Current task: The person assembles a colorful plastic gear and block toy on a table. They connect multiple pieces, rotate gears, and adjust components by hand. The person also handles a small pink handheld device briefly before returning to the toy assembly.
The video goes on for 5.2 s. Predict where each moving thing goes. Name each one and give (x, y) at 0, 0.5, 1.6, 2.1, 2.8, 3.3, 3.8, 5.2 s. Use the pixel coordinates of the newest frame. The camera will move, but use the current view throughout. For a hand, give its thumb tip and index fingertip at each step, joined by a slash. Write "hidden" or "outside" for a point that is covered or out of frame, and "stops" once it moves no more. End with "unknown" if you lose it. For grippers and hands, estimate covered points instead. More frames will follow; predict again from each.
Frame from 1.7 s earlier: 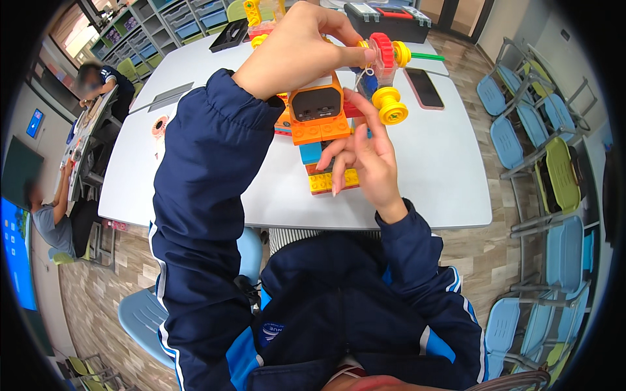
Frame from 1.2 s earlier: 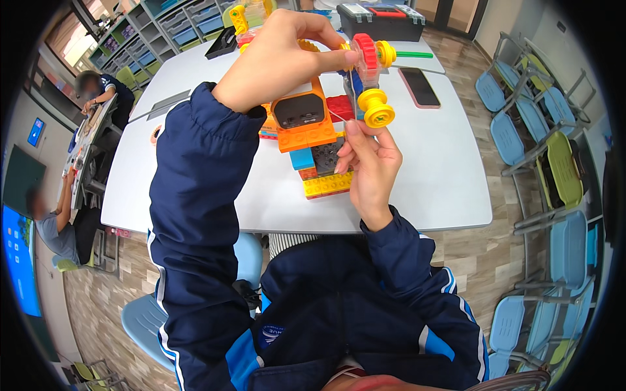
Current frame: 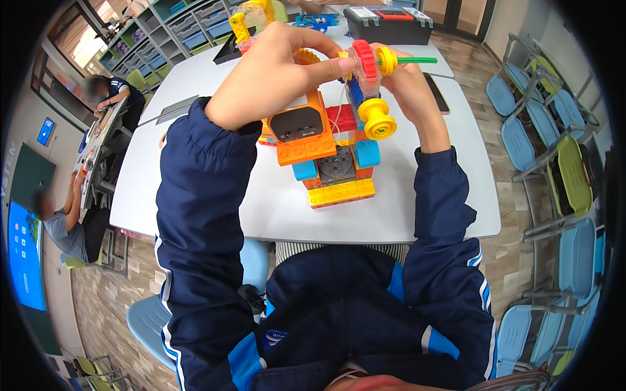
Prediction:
block model with orange motor, spools and string: (328, 127) (329, 128) (329, 127) (328, 127) (328, 124) (328, 121) (355, 113) (344, 121)
left hand: (351, 69)/(334, 59) (345, 67)/(332, 57) (348, 69)/(334, 61) (345, 73)/(345, 49) (311, 67)/(321, 78) (258, 115)/(279, 109) (302, 145)/(319, 132) (337, 186)/(321, 146)
right hand: (375, 58)/(360, 46) (377, 68)/(366, 46) (397, 72)/(381, 53) (388, 77)/(376, 53) (390, 76)/(381, 55) (397, 80)/(386, 63) (391, 136)/(384, 130) (353, 184)/(355, 154)

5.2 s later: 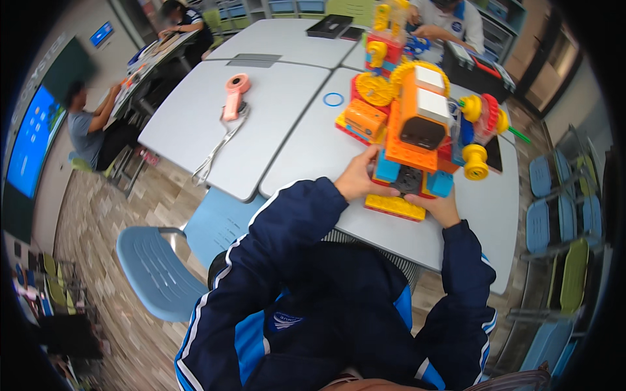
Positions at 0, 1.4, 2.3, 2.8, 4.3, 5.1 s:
block model with orange motor, spools and string: (423, 142) (412, 147) (405, 150) (408, 150) (407, 150) (402, 148)
right hand: (408, 199)/(418, 175) (421, 206)/(424, 159) (469, 130)/(460, 117) (473, 132)/(466, 119) (472, 139)/(467, 128) (467, 136)/(463, 127)

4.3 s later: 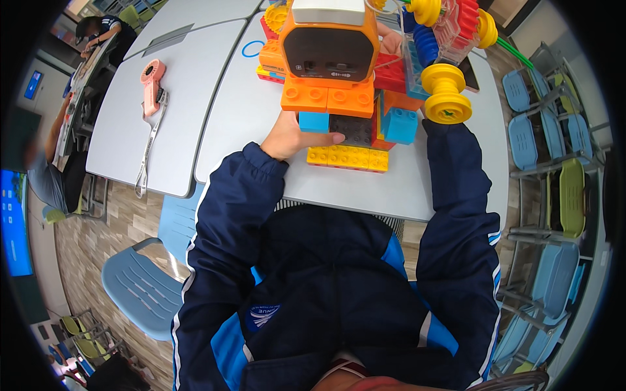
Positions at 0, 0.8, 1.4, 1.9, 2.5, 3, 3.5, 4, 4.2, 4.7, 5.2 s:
block model with orange motor, spools and string: (352, 80) (348, 80) (350, 80) (364, 76) (367, 75) (356, 74) (351, 78) (350, 78) (346, 78) (357, 77) (351, 78)
right hand: (435, 53)/(426, 42) (427, 51)/(420, 42) (426, 58)/(419, 49) (401, 100)/(385, 80) (366, 148)/(378, 99) (366, 145)/(392, 83) (365, 144)/(400, 78) (362, 145)/(395, 81) (360, 143)/(401, 80) (421, 110)/(396, 70) (425, 61)/(405, 57)

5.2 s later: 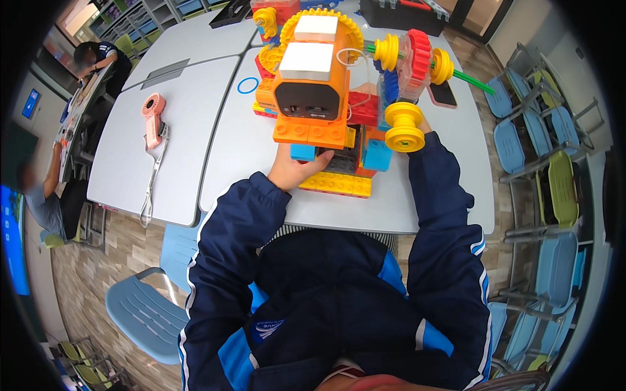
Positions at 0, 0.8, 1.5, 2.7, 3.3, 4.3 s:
block model with orange motor, spools and string: (337, 109) (335, 109) (341, 109) (158, 91) (163, 65) (166, 68)
red block tower with gears and orange motor: (267, 73) (267, 73) (267, 73) (281, 67) (296, 58) (324, 76)
yellow crank arm with gear and clear block: hidden hidden hidden (256, 28) (269, 24) (278, 42)
left hand: (332, 155)/(328, 129) (340, 161)/(331, 129) (337, 171)/(323, 119) (191, 110)/(156, 117) (195, 80)/(159, 91) (328, 145)/(302, 98)
right hand: (403, 86)/(385, 84) (394, 78)/(383, 73) (388, 86)/(382, 80) (314, 107)/(341, 63) (333, 100)/(347, 58) (346, 121)/(365, 75)

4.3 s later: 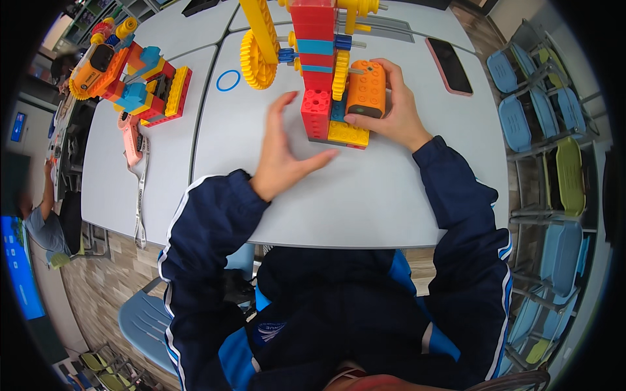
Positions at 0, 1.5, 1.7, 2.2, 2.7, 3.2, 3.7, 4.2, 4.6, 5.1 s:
red block tower with gears and orange motor: (325, 83) (327, 81) (329, 81) (341, 76) (353, 83) (357, 87) (416, 105) (433, 100) (460, 85) (452, 79)
yellow crank arm with gear and clear block: (259, 27) (274, 32) (275, 29) (272, 8) (300, 8) (450, 38) (495, 35) (507, 42) (515, 46) (513, 42)
left hand: (330, 150)/(295, 95) (349, 132)/(331, 95) (350, 133)/(332, 94) (360, 139)/(325, 85) (345, 137)/(317, 71) (346, 134)/(318, 111) (360, 182)/(357, 162) (398, 128)/(365, 52) (444, 76)/(407, 8) (450, 84)/(416, 11)
right hand: (350, 119)/(372, 61) (351, 122)/(377, 65) (353, 120)/(378, 64) (364, 118)/(373, 54) (385, 94)/(366, 51) (538, 53)/(520, 8) (520, 30)/outside (516, 14)/outside unknown

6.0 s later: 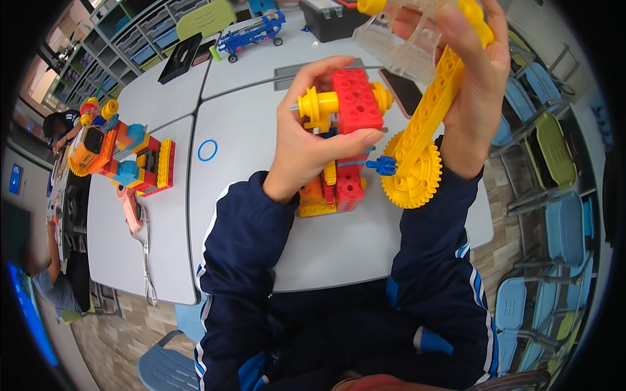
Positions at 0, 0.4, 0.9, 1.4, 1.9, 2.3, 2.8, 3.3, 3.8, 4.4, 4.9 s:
red block tower with gears and orange motor: (349, 149) (347, 155) (338, 161) (338, 161) (338, 161) (338, 161) (341, 157) (333, 157) (340, 155) (336, 155) (342, 154)
yellow crank arm with gear and clear block: (437, 90) (472, 84) (466, 170) (422, 183) (478, 146) (429, 79) (395, 111) (391, 136) (392, 133) (395, 129) (395, 129)
left hand: (380, 137)/(347, 62) (364, 145)/(325, 48) (389, 259)/(347, 91) (362, 231)/(340, 102) (341, 250)/(267, 63) (319, 132)/(294, 64) (312, 121)/(301, 97) (301, 83)/(309, 126) (314, 121)/(297, 107) (322, 128)/(311, 88) (326, 125)/(318, 88)
right hand: (461, 14)/outside (437, 72)/(491, 21) (419, 217)/(502, 129) (424, 207)/(450, 104) (513, 122)/(503, 66) (436, 47)/(430, 30) (381, 68)/(380, 59) (375, 80)/(371, 83) (377, 86)/(380, 80) (364, 153)/(347, 64) (424, 66)/(409, 39)

